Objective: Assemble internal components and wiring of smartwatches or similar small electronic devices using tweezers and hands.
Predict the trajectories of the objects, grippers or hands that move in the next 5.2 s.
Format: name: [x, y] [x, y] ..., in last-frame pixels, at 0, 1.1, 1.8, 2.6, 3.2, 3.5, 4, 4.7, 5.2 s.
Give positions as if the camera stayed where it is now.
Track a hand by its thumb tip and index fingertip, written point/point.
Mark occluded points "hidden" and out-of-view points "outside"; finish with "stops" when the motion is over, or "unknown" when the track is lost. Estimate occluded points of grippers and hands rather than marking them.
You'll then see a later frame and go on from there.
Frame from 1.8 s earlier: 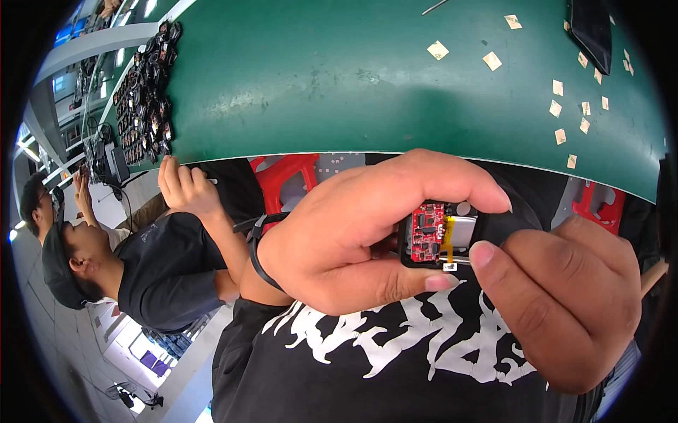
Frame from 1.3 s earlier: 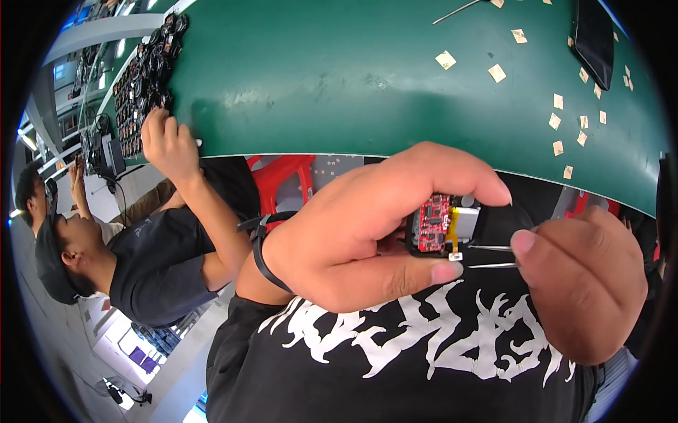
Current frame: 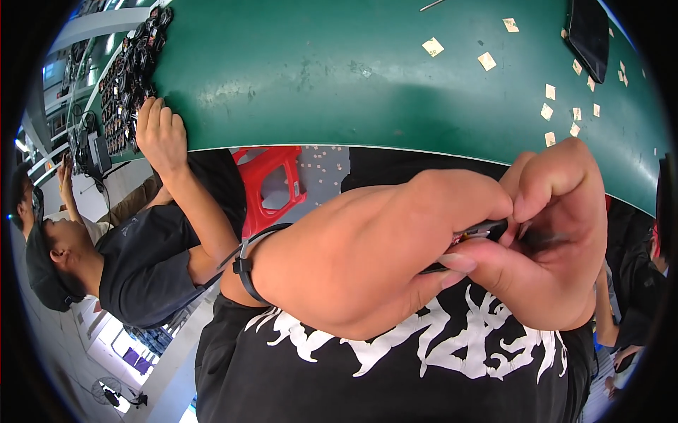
open black smartwatch case with red circuit board: [472, 233] [470, 232] [461, 236] [377, 128] [387, 158] [383, 166] [386, 178] [388, 185] [394, 194]
metal tweezers: [535, 235] [497, 254] [512, 241] [494, 170] [446, 195] [427, 201] [420, 215] [423, 216] [423, 230]
left hand: [452, 279]/[487, 200] [439, 282]/[494, 184] [431, 324]/[477, 158] [338, 172]/[411, 78] [383, 190]/[420, 103] [353, 208]/[412, 105] [365, 220]/[408, 116] [355, 226]/[408, 119] [352, 232]/[398, 121]
right hand: [448, 270]/[519, 207] [506, 261]/[525, 248] [511, 268]/[532, 235] [544, 187]/[539, 141] [508, 206]/[493, 166] [480, 219]/[467, 177] [468, 229]/[453, 191] [477, 241]/[467, 197] [469, 258]/[465, 220]

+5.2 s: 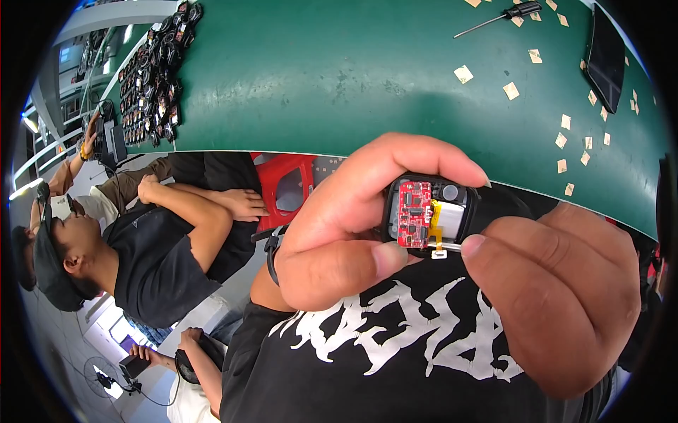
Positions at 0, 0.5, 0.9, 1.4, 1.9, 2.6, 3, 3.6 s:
open black smartwatch case with red circuit board: [430, 214] [426, 216] [429, 220] [422, 237] [431, 256] [430, 232] [440, 232] [443, 240]
metal tweezers: [453, 246] [446, 246] [447, 248] [446, 262] [457, 275] [482, 267] [461, 258] [465, 260]
left hand: [395, 245]/[435, 146] [379, 264]/[445, 165] [388, 258]/[448, 163] [377, 297]/[456, 186] [405, 287]/[452, 215] [412, 281]/[452, 191] [422, 277]/[470, 194] [433, 274]/[472, 195]
right hand: [488, 272]/[490, 241] [483, 269]/[483, 235] [485, 286]/[485, 239] [477, 303]/[476, 259] [488, 295]/[485, 265] [516, 274]/[508, 259] [498, 265]/[482, 252] [501, 266]/[493, 256]

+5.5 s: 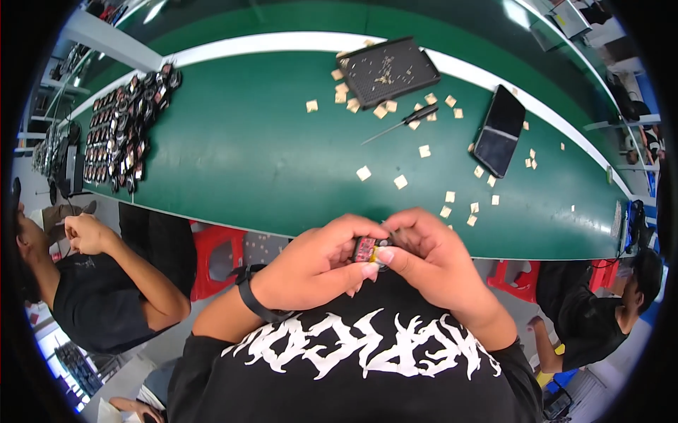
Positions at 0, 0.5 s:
open black smartwatch case with red circuit board: [372, 252] [256, 150]
metal tweezers: [398, 237] [488, 184]
left hand: [369, 273]/[384, 234] [250, 153]/[249, 136]
right hand: [383, 257]/[384, 231] [479, 200]/[483, 185]

